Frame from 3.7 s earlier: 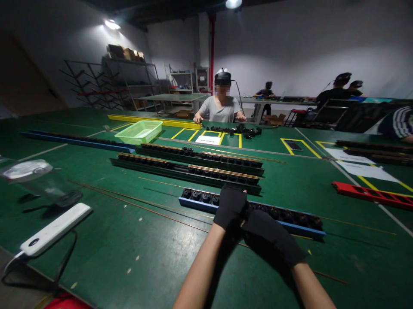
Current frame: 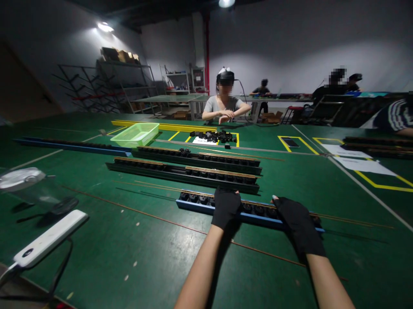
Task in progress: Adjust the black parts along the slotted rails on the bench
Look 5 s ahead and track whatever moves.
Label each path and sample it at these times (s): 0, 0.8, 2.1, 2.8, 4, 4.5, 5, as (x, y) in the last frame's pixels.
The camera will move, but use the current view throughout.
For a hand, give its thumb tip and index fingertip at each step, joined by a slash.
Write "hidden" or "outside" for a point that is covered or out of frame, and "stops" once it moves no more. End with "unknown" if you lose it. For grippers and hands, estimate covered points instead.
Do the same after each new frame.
left hand: (237, 193)/(236, 196) (237, 193)/(234, 201) (245, 202)/(247, 193) (250, 203)/(252, 201) stops
right hand: (275, 201)/(276, 204) (276, 200)/(277, 207) (275, 200)/(279, 207) (279, 202)/(281, 204) (297, 213)/(297, 205) stops

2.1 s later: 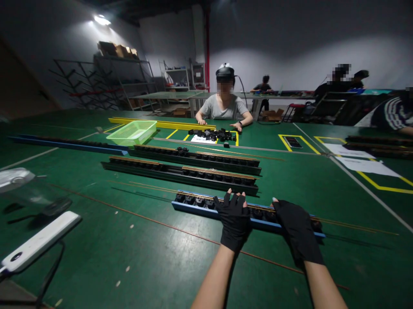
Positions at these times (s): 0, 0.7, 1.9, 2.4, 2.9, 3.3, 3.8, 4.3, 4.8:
left hand: (243, 204)/(245, 195) (249, 206)/(250, 203) stops
right hand: (275, 202)/(278, 210) (279, 205)/(280, 207) (297, 217)/(297, 208) (297, 217)/(296, 210) (297, 216)/(296, 211) (296, 216)/(296, 211) (286, 217)/(283, 204) stops

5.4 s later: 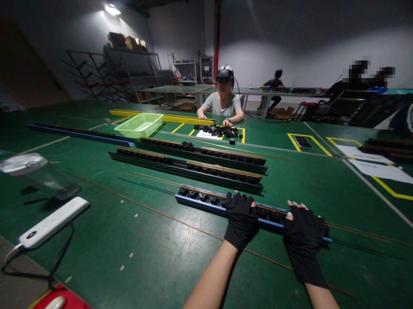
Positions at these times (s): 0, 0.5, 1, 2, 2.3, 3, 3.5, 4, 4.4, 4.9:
right hand: (290, 216)/(290, 203) (279, 217)/(277, 203) stops

